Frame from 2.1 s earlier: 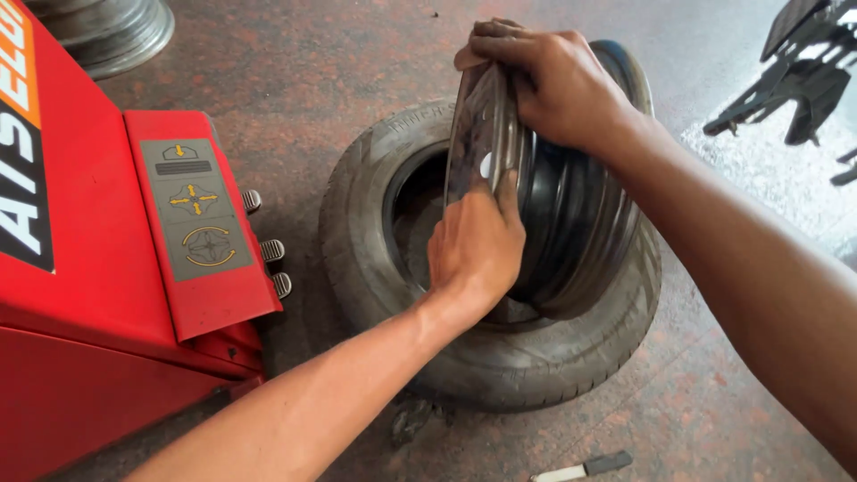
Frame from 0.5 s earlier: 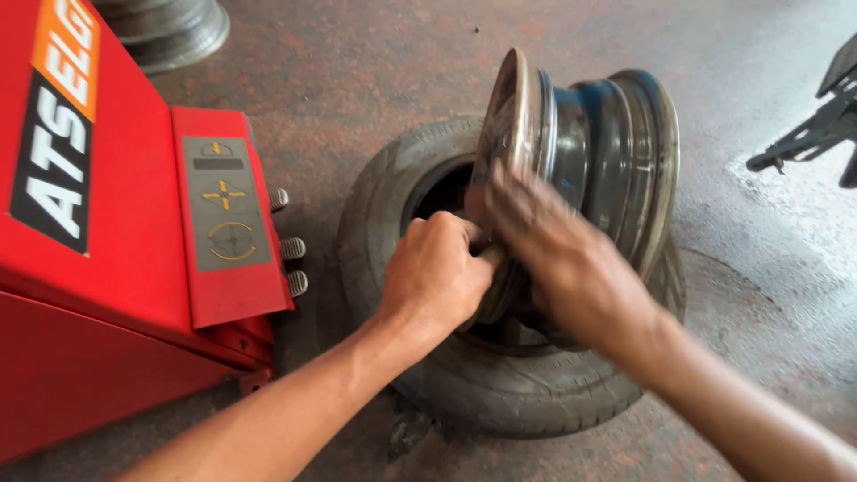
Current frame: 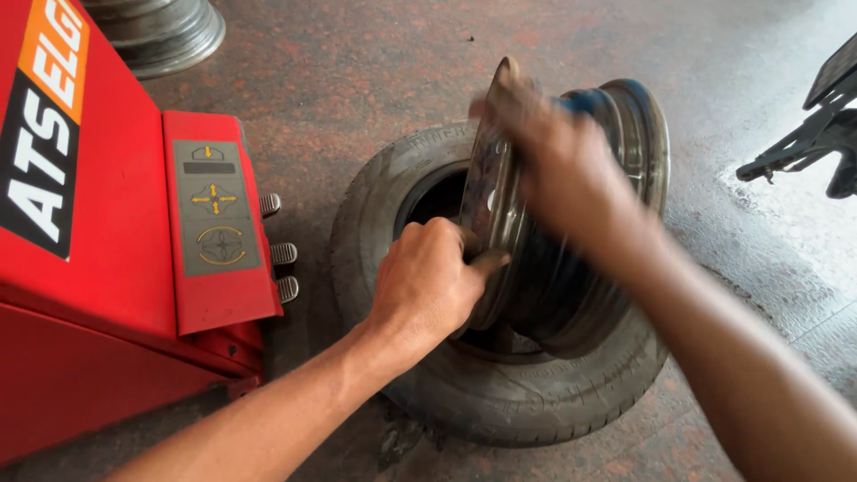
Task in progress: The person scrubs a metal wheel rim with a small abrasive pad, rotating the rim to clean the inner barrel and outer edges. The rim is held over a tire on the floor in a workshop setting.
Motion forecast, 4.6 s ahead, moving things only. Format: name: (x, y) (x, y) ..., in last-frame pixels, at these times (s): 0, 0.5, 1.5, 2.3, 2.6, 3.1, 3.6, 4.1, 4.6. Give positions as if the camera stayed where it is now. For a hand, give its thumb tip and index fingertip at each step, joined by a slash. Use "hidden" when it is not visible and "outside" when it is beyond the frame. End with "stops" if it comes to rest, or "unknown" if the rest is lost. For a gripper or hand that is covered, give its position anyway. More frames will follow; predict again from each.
black steel wheel rim: (562, 208) (564, 204) (566, 203) (578, 213) (552, 206) (560, 202) (576, 202) (564, 215) (591, 196)
small reddish-brown abrasive pad: (482, 110) (482, 150) (476, 175) (472, 195) (446, 229) (650, 146) (677, 417) (627, 201) (648, 194)
left hand: (500, 258)/(479, 265) (492, 284)/(482, 304) (493, 284)/(489, 282) (508, 242)/(493, 264) (486, 266)/(457, 231) (543, 93)/(510, 62) (527, 100)/(506, 65) (523, 157)/(480, 103) (391, 274)/(346, 213)
right hand: (542, 161)/(485, 110) (569, 176)/(483, 142) (503, 205)/(477, 158) (537, 216)/(476, 180) (501, 266)/(454, 218) (705, 183)/(659, 132) (726, 446)/(700, 408) (667, 231)/(634, 181) (685, 259)/(665, 180)

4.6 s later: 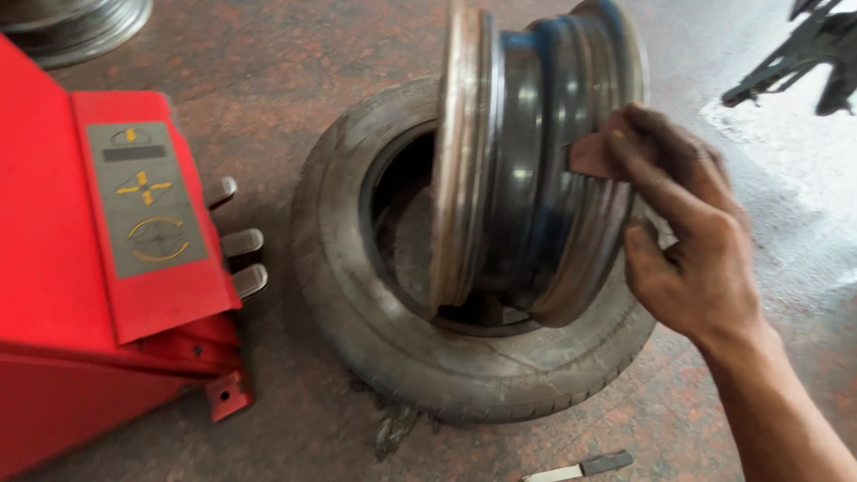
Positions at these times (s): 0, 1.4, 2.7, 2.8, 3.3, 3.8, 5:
black steel wheel rim: (536, 163) (481, 181) (508, 169) (509, 171) (513, 173) (515, 159) (508, 173)
small reddish-brown abrasive pad: (597, 153) (542, 83) (565, 99) (567, 139) (524, 51) (567, 137) (563, 129)
left hand: (316, 290)/(249, 229) (353, 123)/(327, 50) (439, 98)/(418, 36) (443, 100)/(420, 39) (442, 112)/(419, 51) (450, 91)/(424, 31) (444, 155)/(429, 178)
right hand: (647, 220)/(612, 133) (556, 93)/(544, 60) (616, 81)/(565, 82) (621, 116)/(572, 113) (582, 6)/(535, 33) (625, 125)/(574, 138) (623, 111)/(559, 132)

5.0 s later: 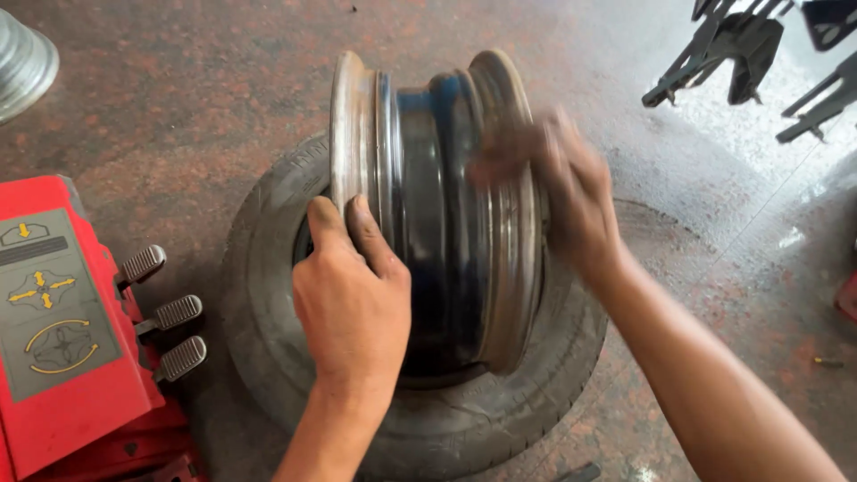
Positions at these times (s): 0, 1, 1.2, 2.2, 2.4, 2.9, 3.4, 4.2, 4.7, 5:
black steel wheel rim: (437, 217) (447, 197) (446, 210) (435, 207) (442, 210) (446, 210) (446, 212) (449, 210) (446, 218) (442, 209)
small reddish-brown abrasive pad: (490, 169) (503, 219) (469, 99) (489, 184) (486, 99) (508, 200) (477, 72) (502, 231) (495, 142) (498, 183)
left hand: (362, 204)/(351, 227) (381, 145)/(380, 205) (373, 146)/(373, 209) (365, 134)/(354, 199) (366, 134)/(361, 197) (373, 136)/(372, 206) (367, 194)/(350, 221) (375, 206)/(383, 244) (358, 140)/(320, 71) (354, 136)/(315, 74)
right hand: (548, 152)/(489, 168) (567, 200)/(508, 207) (532, 63)/(476, 93) (537, 97)/(488, 104) (557, 80)/(489, 100) (564, 202)/(510, 212) (536, 35)/(488, 62) (572, 215)/(504, 217) (532, 138)/(502, 114) (512, 154)/(492, 130)

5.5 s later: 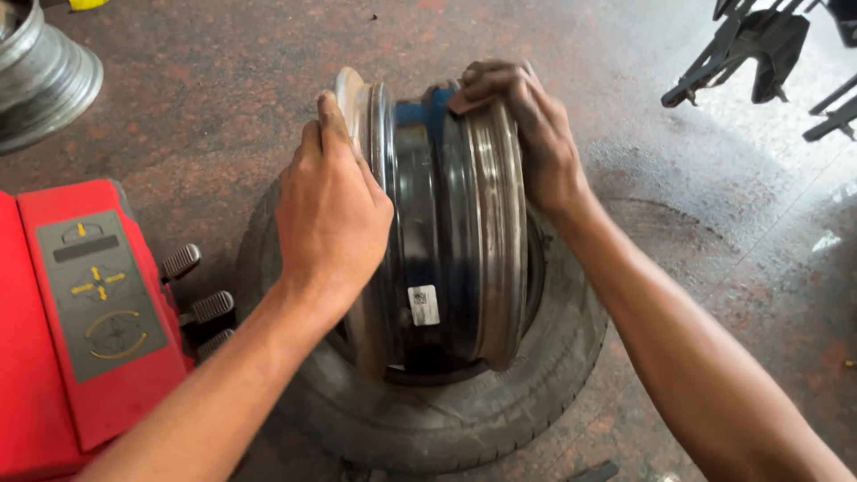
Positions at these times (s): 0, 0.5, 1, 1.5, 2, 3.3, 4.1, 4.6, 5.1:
black steel wheel rim: (433, 225) (435, 219) (441, 226) (439, 220) (439, 216) (431, 214) (429, 220) (429, 203) (435, 212)
small reddish-brown abrasive pad: (463, 100) (486, 238) (478, 132) (480, 118) (474, 74) (485, 235) (484, 249) (466, 71) (495, 212)
left hand: (352, 154)/(320, 100) (355, 145)/(321, 92) (359, 157)/(325, 100) (357, 150)/(292, 102) (367, 250)/(370, 273) (354, 145)/(338, 176) (349, 153)/(331, 184) (364, 271)/(362, 291) (365, 230)/(363, 256)
right hand: (520, 85)/(470, 103) (532, 250)/(488, 243) (524, 131)/(489, 139) (535, 133)/(519, 91) (536, 39)/(477, 59) (533, 218)/(500, 197) (507, 213)/(494, 187) (507, 84)/(480, 87) (538, 152)/(507, 129)

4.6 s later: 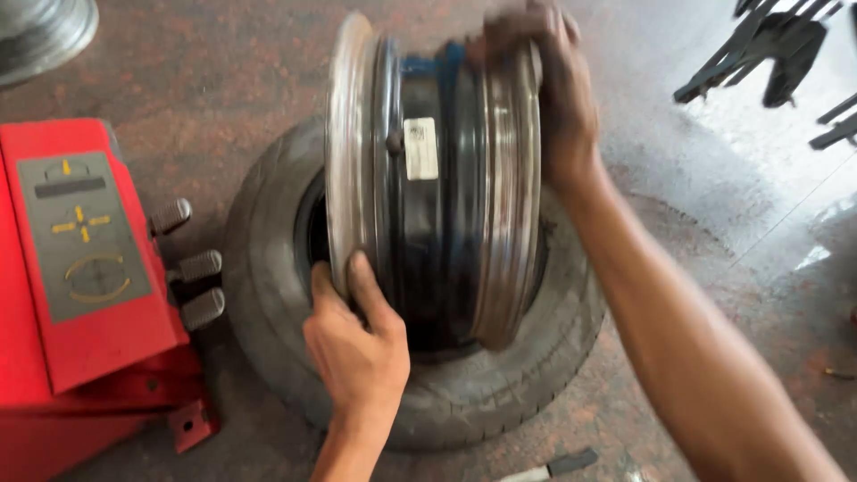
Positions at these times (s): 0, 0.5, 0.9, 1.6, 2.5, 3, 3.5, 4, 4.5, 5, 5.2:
black steel wheel rim: (434, 187) (440, 196) (441, 202) (431, 201) (444, 204) (452, 205) (445, 195) (450, 193) (451, 204) (458, 203) (455, 196)
small reddish-brown abrasive pad: (479, 51) (502, 200) (498, 239) (454, 43) (472, 94) (520, 251) (488, 77) (510, 206) (494, 111) (491, 70) (505, 106)
left hand: (363, 254)/(359, 276) (367, 211)/(363, 238) (365, 215)/(364, 243) (356, 168)/(371, 241) (374, 183)/(386, 243) (380, 182)/(388, 244) (381, 175)/(375, 241) (384, 155)/(391, 231) (381, 153)/(387, 227) (390, 258)/(396, 269) (381, 175)/(389, 241)
right hand: (521, 66)/(492, 69) (550, 138)/(518, 115) (533, 230)/(511, 219) (512, 16)/(465, 32) (518, 124)/(509, 101) (598, 211)/(579, 199) (548, 100)/(508, 111) (548, 205)/(528, 193) (537, 157)/(534, 132) (552, 35)/(502, 60) (549, 121)/(516, 125)

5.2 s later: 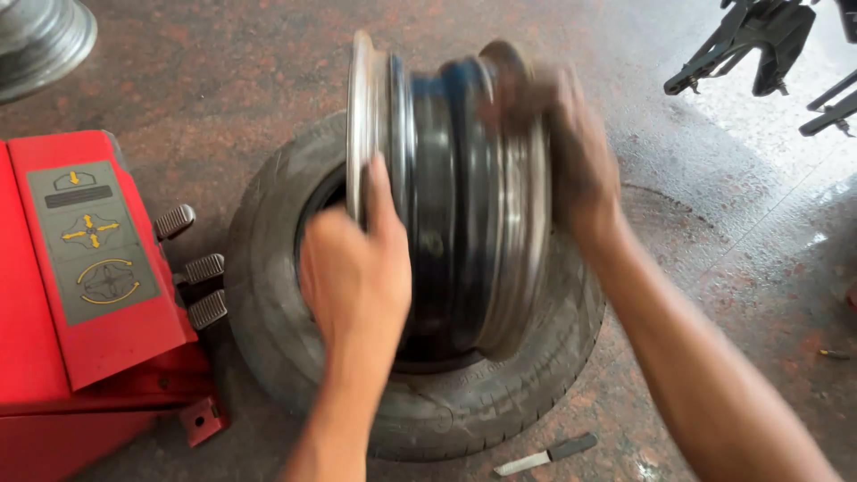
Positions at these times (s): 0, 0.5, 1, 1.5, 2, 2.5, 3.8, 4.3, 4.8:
black steel wheel rim: (449, 201) (443, 209) (447, 210) (439, 207) (440, 219) (450, 216) stops
small reddish-brown abrasive pad: (497, 112) (502, 224) (487, 97) (468, 70) (484, 119) (502, 171) (502, 159) (507, 222) (507, 207)
left hand: (374, 181)/(383, 246) (380, 167)/(384, 243) (378, 162)/(388, 250) (369, 255)/(369, 270) (369, 163)/(372, 243) (381, 181)/(388, 262) (375, 194)/(387, 268) (374, 223)/(386, 284) (383, 196)/(387, 268)
right hand: (540, 128)/(508, 130) (548, 211)/(521, 189) (523, 134)/(522, 101) (524, 41)/(490, 59) (525, 129)/(492, 143) (533, 198)/(521, 173) (571, 189)/(534, 174) (533, 214)/(516, 199) (555, 189)/(522, 192)

